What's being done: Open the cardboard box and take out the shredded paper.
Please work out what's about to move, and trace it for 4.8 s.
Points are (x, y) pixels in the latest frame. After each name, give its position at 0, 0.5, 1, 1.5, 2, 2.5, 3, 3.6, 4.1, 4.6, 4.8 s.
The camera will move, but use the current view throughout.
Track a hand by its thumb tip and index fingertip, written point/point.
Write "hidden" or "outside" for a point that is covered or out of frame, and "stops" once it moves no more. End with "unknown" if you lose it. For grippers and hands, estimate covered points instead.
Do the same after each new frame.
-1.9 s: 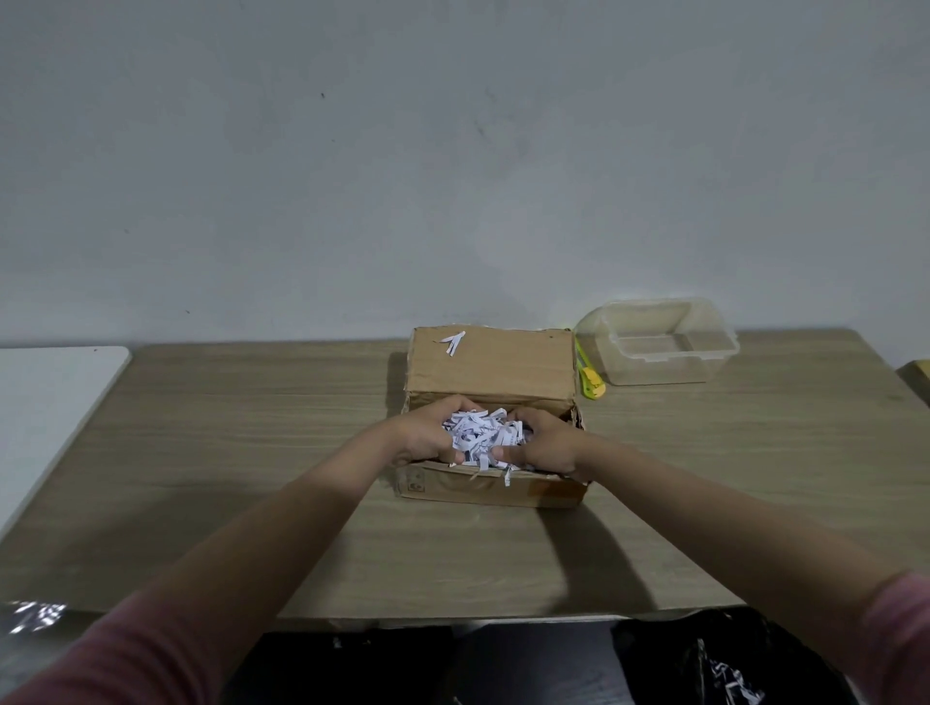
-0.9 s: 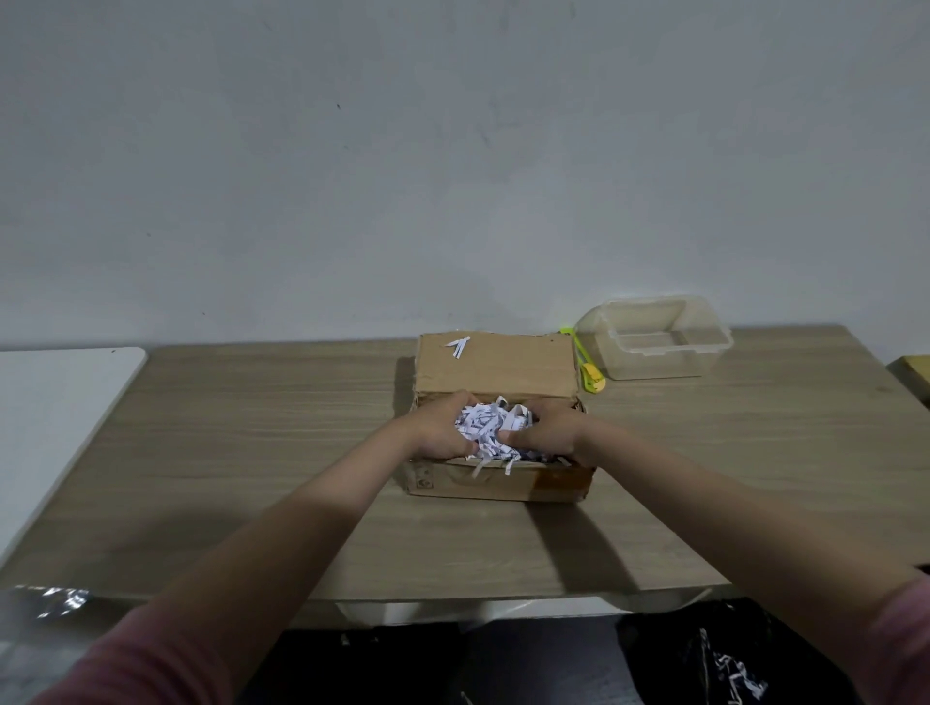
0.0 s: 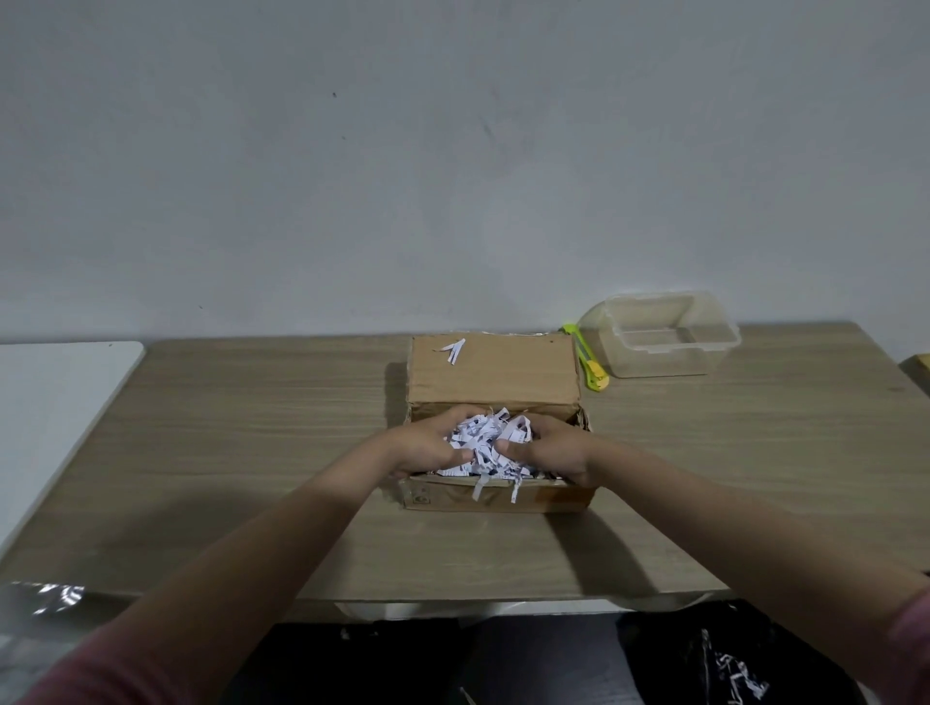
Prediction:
brown cardboard box: (496, 448) (496, 448) (496, 448) (496, 448) (490, 465) (485, 475) (486, 443) stops
bundle of white shredded paper: (490, 445) (488, 447) (494, 454) (493, 452) (492, 422) (493, 405) (510, 386) (505, 379) (614, 331) (707, 436) (708, 436)
left hand: (472, 457)/(483, 416) (466, 460)/(478, 414) (475, 479)/(487, 429) (469, 481)/(486, 428) (466, 449)/(475, 388) (457, 423)/(474, 367) (479, 401)/(496, 346) (475, 386)/(494, 339) (585, 337)/(601, 296) (685, 447)/(664, 388) (668, 451)/(665, 382)
right hand: (486, 444)/(490, 437) (491, 442)/(492, 442) (490, 447)/(483, 449) (494, 449)/(486, 448) (491, 404)/(485, 413) (489, 374)/(485, 388) (510, 350)/(505, 367) (514, 344)/(504, 357) (625, 297)/(609, 314) (705, 417)/(698, 417) (706, 429)/(697, 402)

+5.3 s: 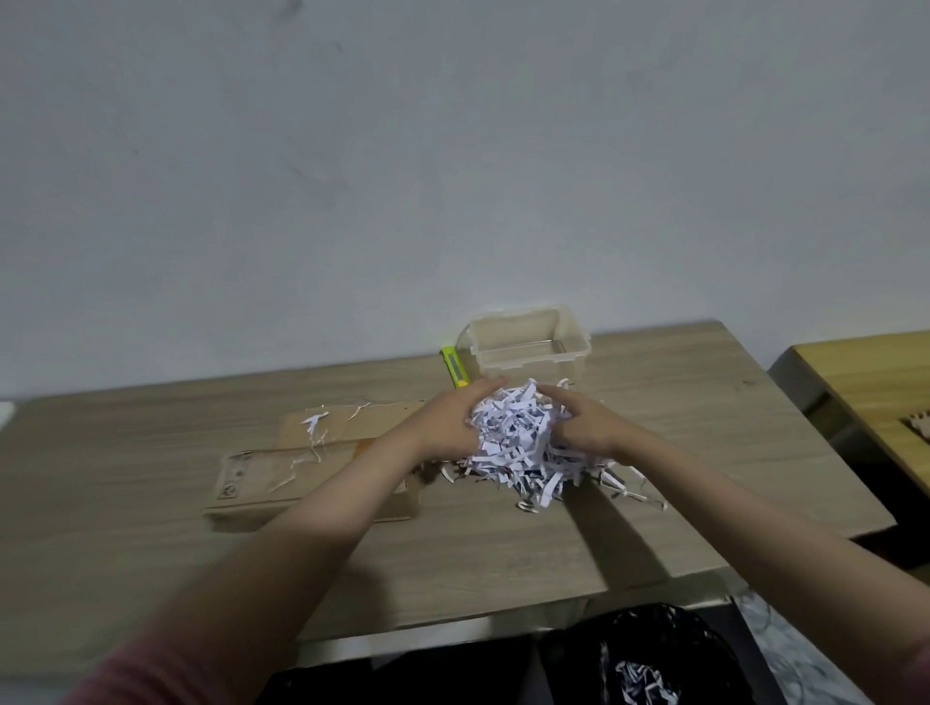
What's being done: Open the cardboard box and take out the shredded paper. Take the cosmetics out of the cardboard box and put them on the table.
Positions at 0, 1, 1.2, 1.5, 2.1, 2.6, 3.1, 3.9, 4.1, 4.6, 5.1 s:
brown cardboard box: (308, 471) (308, 471) (308, 471) (315, 479) (309, 479) (322, 478) (334, 474) (319, 476) (312, 473) (305, 482) (303, 484)
dark and mint cosmetic tubes bunch: hidden hidden hidden hidden (180, 537) (180, 537) (180, 537) (293, 512) (313, 505) (343, 500) (341, 466)
left hand: (466, 432)/(505, 373) (463, 404)/(466, 371) (389, 407)/(392, 397) (316, 423)/(316, 440) (302, 453)/(310, 447) (284, 468)/(290, 481) (311, 477)/(315, 492) (315, 482)/(317, 471) (306, 533)/(311, 446) (294, 535)/(298, 436) (293, 534)/(297, 435)
right hand: (559, 425)/(534, 382) (531, 390)/(520, 367) (424, 426)/(419, 410) (373, 481)/(378, 444) (357, 497)/(388, 479) (359, 467)/(360, 453) (368, 505)/(346, 476) (361, 499)/(323, 479) (373, 495)/(330, 486) (374, 497)/(350, 490) (356, 481)/(349, 451)

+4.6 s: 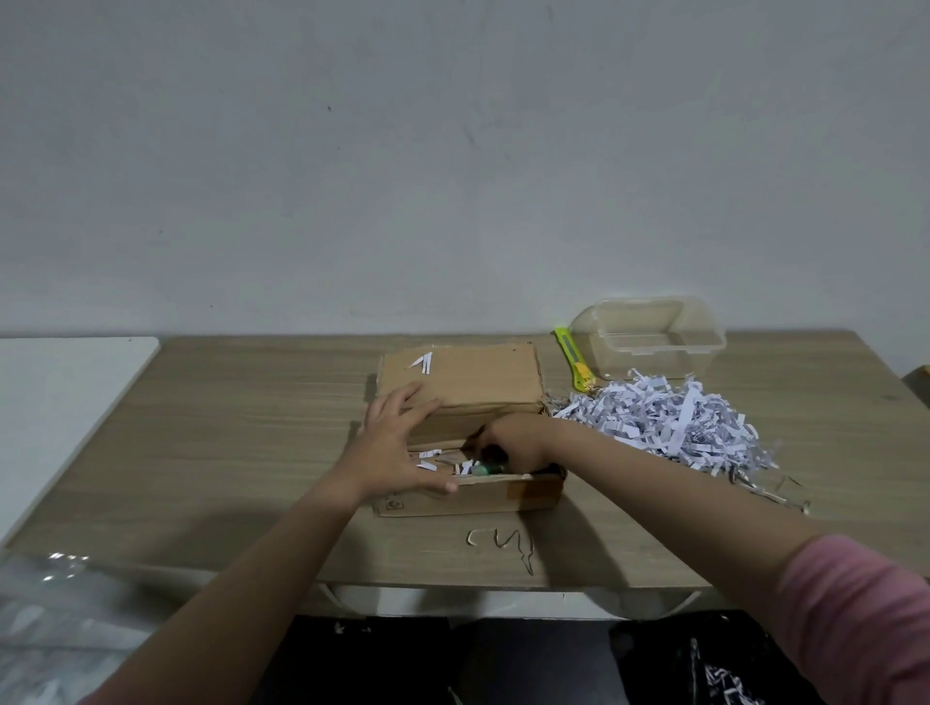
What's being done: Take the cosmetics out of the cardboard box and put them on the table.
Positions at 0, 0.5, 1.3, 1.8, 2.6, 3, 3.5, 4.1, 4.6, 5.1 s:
brown cardboard box: (462, 439) (460, 441) (495, 418) stops
bundle of white shredded paper: (668, 422) (668, 422) (668, 422) (668, 422) (653, 429) (648, 436) (656, 436) (669, 441) stops
dark and mint cosmetic tubes bunch: (490, 461) (485, 429) (654, 453) (637, 455) (637, 455) (637, 455) (670, 445) (763, 370) (777, 395) (821, 412)
mint tube and gold cosmetic box bunch: hidden hidden hidden hidden hidden (691, 402) (691, 402) (691, 402) (691, 402) (666, 408)
left hand: (459, 486)/(445, 396) (457, 485)/(443, 395) (485, 461)/(469, 376) (639, 402)/(622, 359) (622, 428)/(607, 419) (621, 435)/(611, 395) (640, 436)/(628, 402) (630, 449)/(613, 411) (618, 449)/(592, 416) (631, 448)/(593, 422)
right hand: (508, 463)/(479, 454) (504, 444)/(493, 416) (694, 454)/(671, 442) (694, 437)/(689, 419) (706, 417)/(699, 409) (698, 411)/(688, 410) (715, 455)/(710, 431) (790, 389)/(798, 371) (763, 387)/(764, 369) (646, 418)/(645, 406)

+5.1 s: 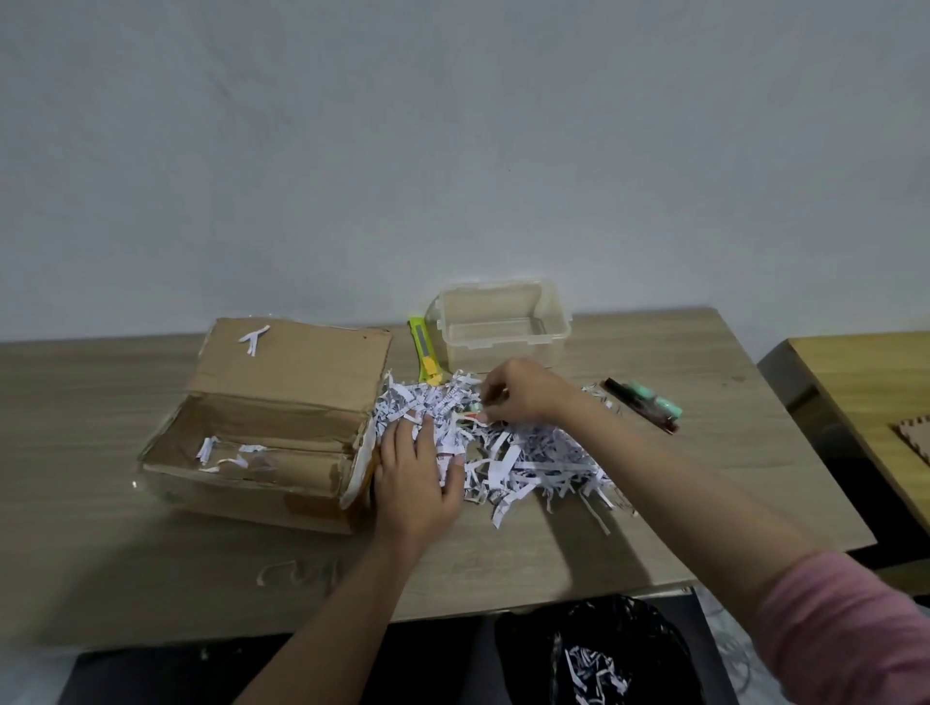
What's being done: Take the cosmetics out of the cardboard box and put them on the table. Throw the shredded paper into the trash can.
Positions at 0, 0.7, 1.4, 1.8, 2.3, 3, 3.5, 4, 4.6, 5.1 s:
bundle of white shredded paper: (494, 442) (494, 442) (494, 442) (494, 442) (500, 440) (494, 445) (494, 431) (520, 408) (663, 575) outside
mint tube and gold cosmetic box bunch: (477, 413) (606, 357) (668, 382) (682, 397) stops
left hand: (457, 455)/(427, 426) (446, 452)/(431, 427) (449, 450)/(431, 425) (455, 455)/(440, 417) (483, 450)/(465, 409) (477, 426)/(457, 393) (491, 436)/(479, 411) (497, 424)/(496, 405) (620, 592)/(620, 552) (643, 704)/(648, 703)
right hand: (479, 419)/(483, 404) (585, 367)/(599, 342) (660, 385)/(678, 378) (620, 395)/(625, 385) (544, 424)/(559, 397) (540, 403)/(547, 382) (509, 427)/(528, 396) (535, 410)/(533, 401) (695, 618)/(716, 607) outside

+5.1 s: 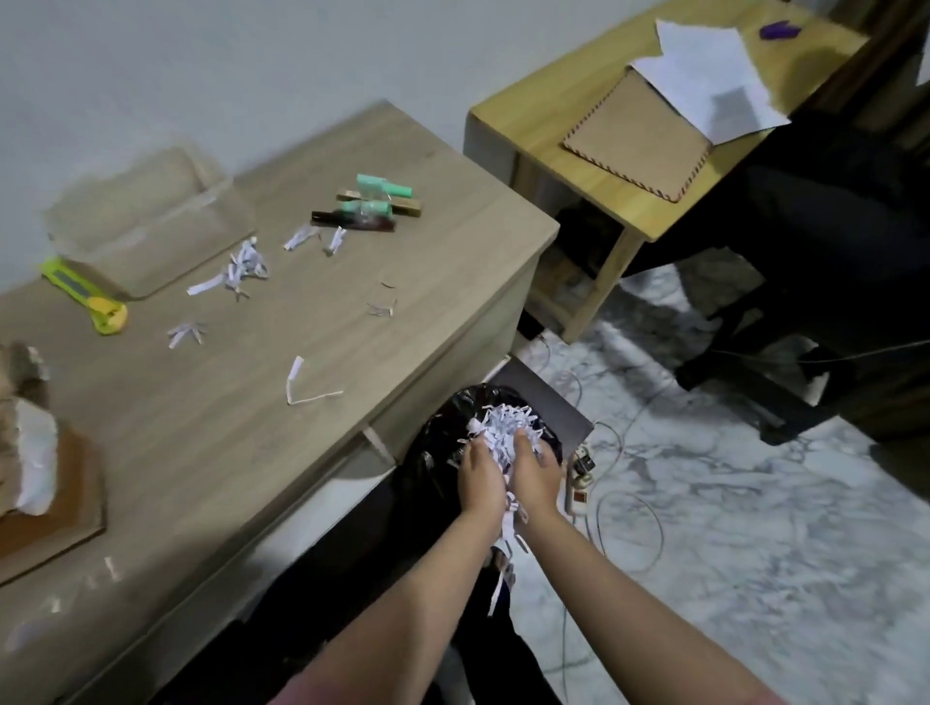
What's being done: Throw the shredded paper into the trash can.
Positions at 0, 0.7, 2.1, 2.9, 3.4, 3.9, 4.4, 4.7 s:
bundle of white shredded paper: (504, 439) (483, 455) stops
small handful of paper scraps: (238, 267) (238, 267) (238, 267) (238, 267) (260, 266) (239, 298) (203, 340) (235, 353)
left hand: (480, 442)/(488, 440) (459, 415)/(462, 441) (113, 537)/(35, 551) (276, 339)/(213, 334) (205, 426)/(186, 426) (194, 419)/(181, 418) (182, 411)/(173, 408) (167, 424)/(156, 417)
right hand: (516, 431)/(515, 435) (507, 406)/(495, 424) (301, 365)/(303, 352) (324, 308)/(331, 258) (267, 258)/(277, 223) (209, 310)/(198, 281) (164, 354)/(147, 337) (197, 375)/(175, 356)

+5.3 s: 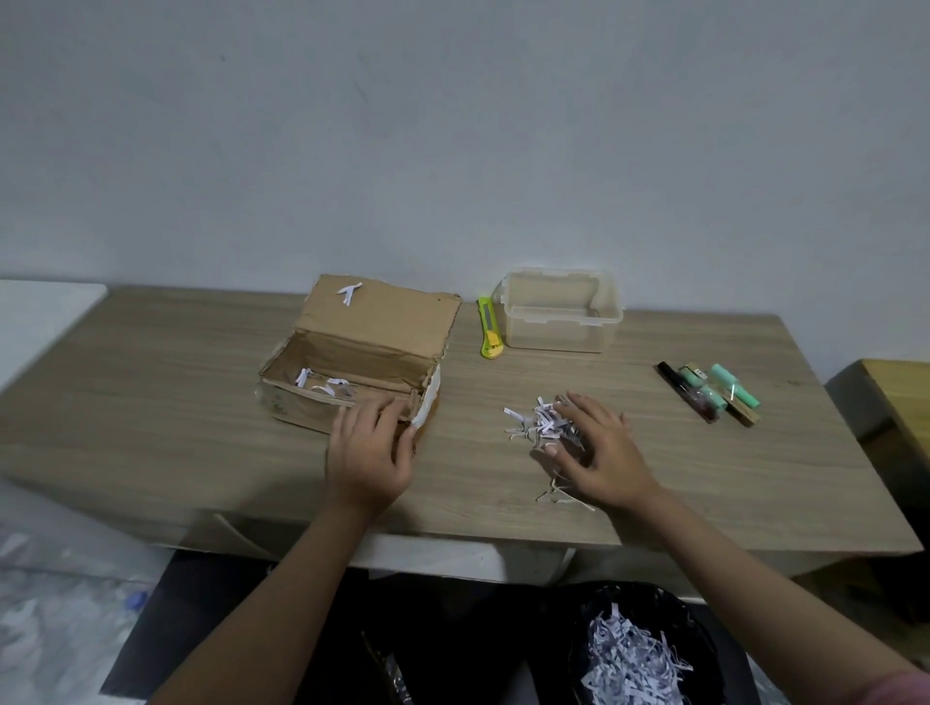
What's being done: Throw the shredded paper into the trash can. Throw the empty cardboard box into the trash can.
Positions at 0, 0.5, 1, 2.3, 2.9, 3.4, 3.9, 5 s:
brown cardboard box: (357, 363) (322, 360) stops
small handful of paper scraps: (546, 424) (533, 428) (512, 420) (441, 381) (549, 434) (678, 654) (666, 656) hidden
left hand: (406, 428)/(400, 407) (389, 404)/(377, 393) (408, 447)/(375, 401) (419, 472)/(380, 441) (415, 473)/(379, 443) (490, 493)/(487, 464) (524, 501)/(510, 471) (300, 394)/(275, 363)
right hand: (548, 444)/(553, 401) (518, 483)/(534, 396) (489, 439)/(514, 380) (436, 384)/(447, 385) (527, 427)/(539, 443) (662, 626)/(674, 672) (637, 642)/(661, 664) (414, 388)/(426, 382)

